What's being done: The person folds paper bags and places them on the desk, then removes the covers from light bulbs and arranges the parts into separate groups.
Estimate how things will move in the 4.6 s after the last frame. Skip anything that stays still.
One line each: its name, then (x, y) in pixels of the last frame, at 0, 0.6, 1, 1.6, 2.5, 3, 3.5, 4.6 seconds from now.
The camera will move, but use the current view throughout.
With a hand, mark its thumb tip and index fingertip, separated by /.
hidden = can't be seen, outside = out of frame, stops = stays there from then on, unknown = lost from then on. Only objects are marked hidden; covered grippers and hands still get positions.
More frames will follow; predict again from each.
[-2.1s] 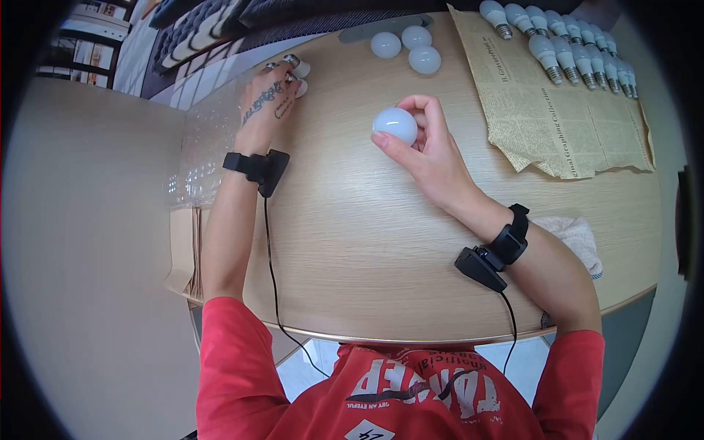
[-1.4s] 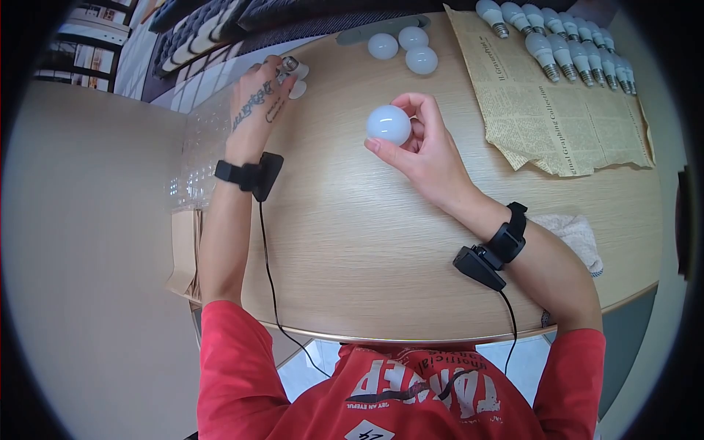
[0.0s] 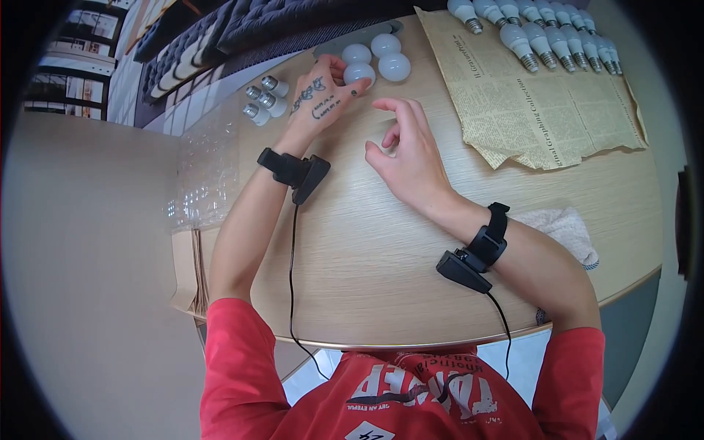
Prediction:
frosted dome bulb cover: (513, 36) (513, 36) (513, 36) (513, 36) (503, 31) (514, 59) (392, 71) (389, 140)
white bulb base with metal screw cap: (526, 58) (526, 58) (526, 58) (526, 58) hidden hidden (357, 71) (350, 157)
left hand: (370, 84)/(341, 68) (377, 78)/(345, 65) (379, 60)/(351, 43) (517, 63)/(538, 56) (520, 66)/(526, 60) (520, 57)/(526, 46) (346, 73)/(347, 64) (338, 131)/(354, 148)
right hand: (371, 147)/(378, 106) (372, 147)/(377, 107) (372, 147)/(371, 141) (368, 170)/(365, 171) (365, 170)/(368, 174) (365, 167)/(364, 169) (375, 146)/(366, 149) (343, 148)/(363, 131)

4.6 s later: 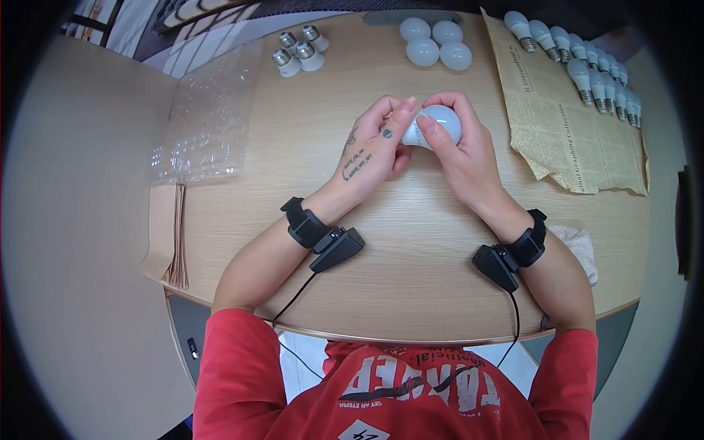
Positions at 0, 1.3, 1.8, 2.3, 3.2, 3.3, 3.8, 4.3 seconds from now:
frosted dome bulb cover: (441, 125) (443, 127) (439, 123) (431, 110) (428, 103) (439, 93) (461, 82) (462, 80)
white bulb base with metal screw cap: (411, 131) (406, 133) (399, 124) (286, 86) (278, 81) stops
left hand: (410, 99)/(414, 123) (394, 95)/(402, 122) (387, 94)/(396, 113) (294, 79)/(279, 73) (346, 90)/(327, 85) (370, 97)/(358, 94) (381, 100)/(379, 101) (382, 99)/(381, 101)
right hand: (418, 119)/(428, 109) (443, 107)/(428, 114) (441, 102)/(427, 109) (418, 122)/(432, 93) (418, 123)/(433, 91) (433, 117)/(446, 82) (463, 98)/(473, 66) (462, 98)/(476, 68)

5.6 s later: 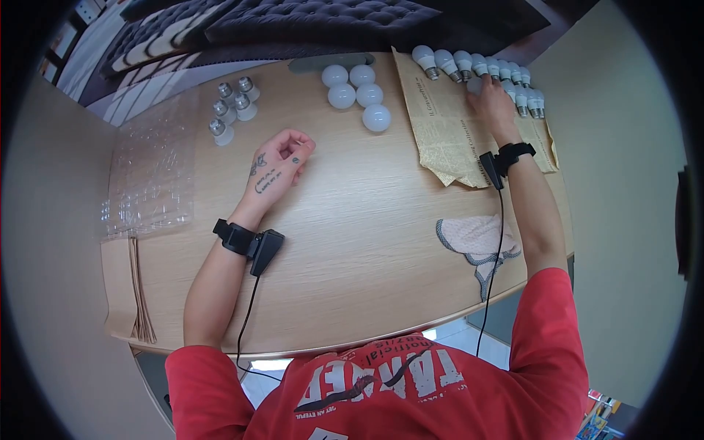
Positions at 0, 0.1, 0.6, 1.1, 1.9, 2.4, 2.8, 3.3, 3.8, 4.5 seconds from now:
frosted dome bulb cover: (475, 85) (475, 86) (470, 67) (369, 96) (343, 147) (346, 156) (349, 162) (351, 163) (356, 159) (356, 147)
white bulb base with metal screw cap: hidden hidden (465, 92) (360, 129) (314, 150) (319, 158) (323, 164) (324, 166) (319, 171) (286, 143)
left hand: (313, 144)/(311, 147) (313, 145)/(311, 147) (312, 144)/(310, 147) (319, 137)/(325, 142) (316, 133)/(323, 143) (318, 136)/(319, 158) (324, 142)/(321, 164) (325, 146)/(320, 165) (315, 139)/(318, 159) (297, 130)/(288, 137)
right hand: (472, 94)/(486, 81) (472, 96)/(486, 82) (460, 74)/(482, 63) (361, 111)/(374, 79) (328, 167)/(336, 129) (319, 174)/(332, 142) (322, 176)/(335, 148) (325, 176)/(334, 150) (345, 155)/(337, 150) (355, 133)/(344, 137)

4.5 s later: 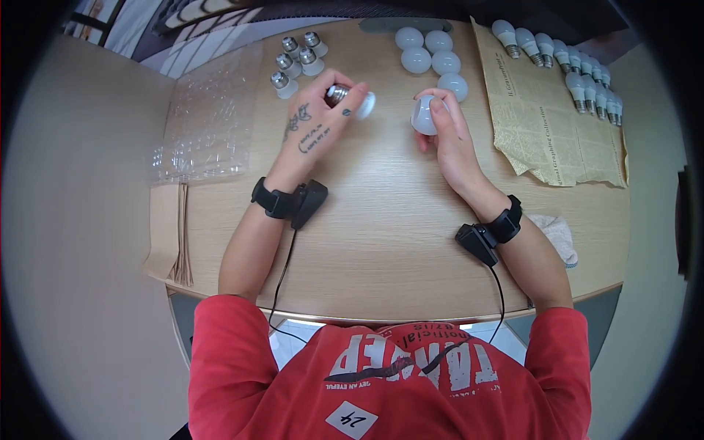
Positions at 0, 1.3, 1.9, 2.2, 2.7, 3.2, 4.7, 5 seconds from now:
frosted dome bulb cover: (428, 114) (413, 115) (413, 107) (410, 104) (412, 89) (421, 83) stops
white bulb base with metal screw cap: (352, 100) (313, 76) stops
left hand: (365, 88)/(355, 94) (330, 80)/(315, 56) (398, 127)/(416, 90) (398, 123)/(407, 88) (409, 107)/(409, 74) (415, 101)/(413, 68) (404, 125)/(394, 126) (402, 124)/(393, 125)
right hand: (429, 99)/(416, 102) (399, 127)/(419, 95) (404, 128)/(415, 87) (406, 127)/(420, 90) (434, 112)/(434, 104) (433, 115)/(431, 111) (576, 89)/(589, 80) (574, 90)/(589, 83)

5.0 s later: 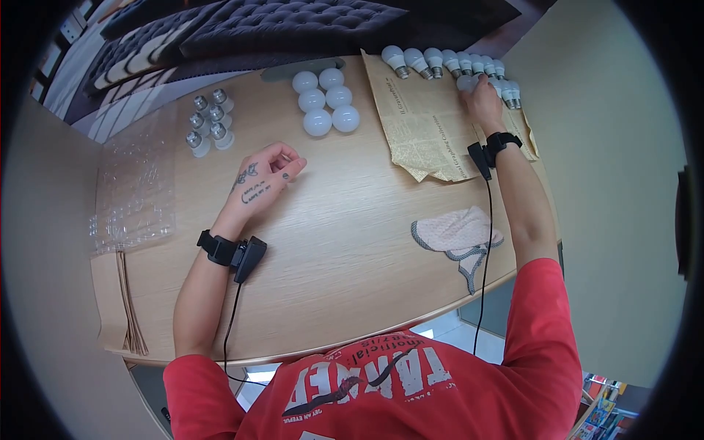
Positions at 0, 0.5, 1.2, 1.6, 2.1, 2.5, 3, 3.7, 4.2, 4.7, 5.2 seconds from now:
frosted dome bulb cover: (466, 84) (463, 69) (329, 137) (321, 149) (321, 158) (325, 157) (329, 154) (329, 150) (329, 150) (326, 150) (316, 155)
white bulb base with metal screw cap: hidden hidden (306, 152) (301, 152) (301, 162) (304, 164) (300, 170) (226, 167) (207, 164) (199, 165) (198, 165)
left hand: (303, 163)/(296, 166) (304, 162)/(296, 167) (292, 137)/(307, 148) (293, 136)/(305, 151) (299, 141)/(306, 160) (298, 141)/(299, 166) (285, 138)/(301, 160) (234, 156)/(224, 155) (211, 160)/(198, 155) (207, 160)/(188, 147) (305, 180)/(312, 139)
right hand: (465, 92)/(480, 80) (458, 81)/(475, 61) (312, 154)/(332, 116) (301, 167)/(317, 129) (302, 169)/(311, 146) (306, 170)/(312, 149) (331, 145)/(315, 145) (327, 140)/(314, 139) (321, 149)/(312, 139) (315, 160)/(319, 135) (306, 172)/(303, 142)

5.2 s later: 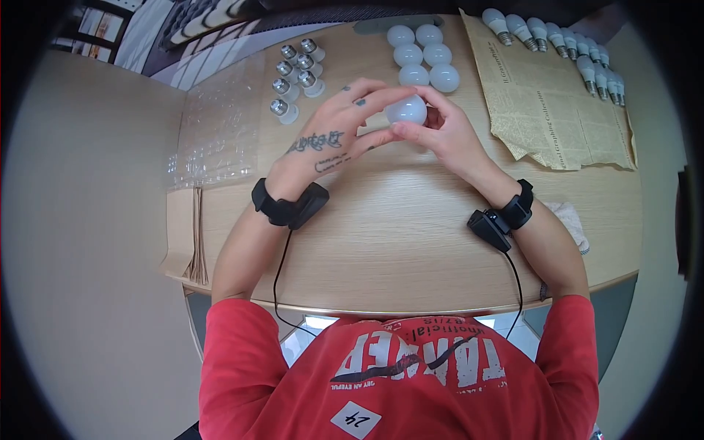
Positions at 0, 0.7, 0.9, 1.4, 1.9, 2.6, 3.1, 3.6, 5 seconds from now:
frosted dome bulb cover: (407, 110) (375, 63) (376, 53) (373, 42) stops
white LED light bulb: (586, 73) (586, 73) (586, 73) (586, 73) (586, 73) (586, 73) (588, 66) (587, 58) (413, 119)
left hand: (393, 135)/(404, 92) (383, 73)/(368, 50) (382, 63)/(366, 43) (375, 52)/(361, 34) (376, 54)/(362, 35) (397, 123)/(396, 121) (392, 123)/(393, 122) (391, 123)/(392, 122) (383, 94)/(395, 112)
right hand: (395, 126)/(395, 96) (403, 110)/(409, 96) (400, 114)/(405, 100) (401, 115)/(406, 101) (402, 116)/(407, 103) (560, 48)/(564, 44) (585, 71)/(602, 66) (582, 66)/(599, 54) (384, 135)/(401, 101)

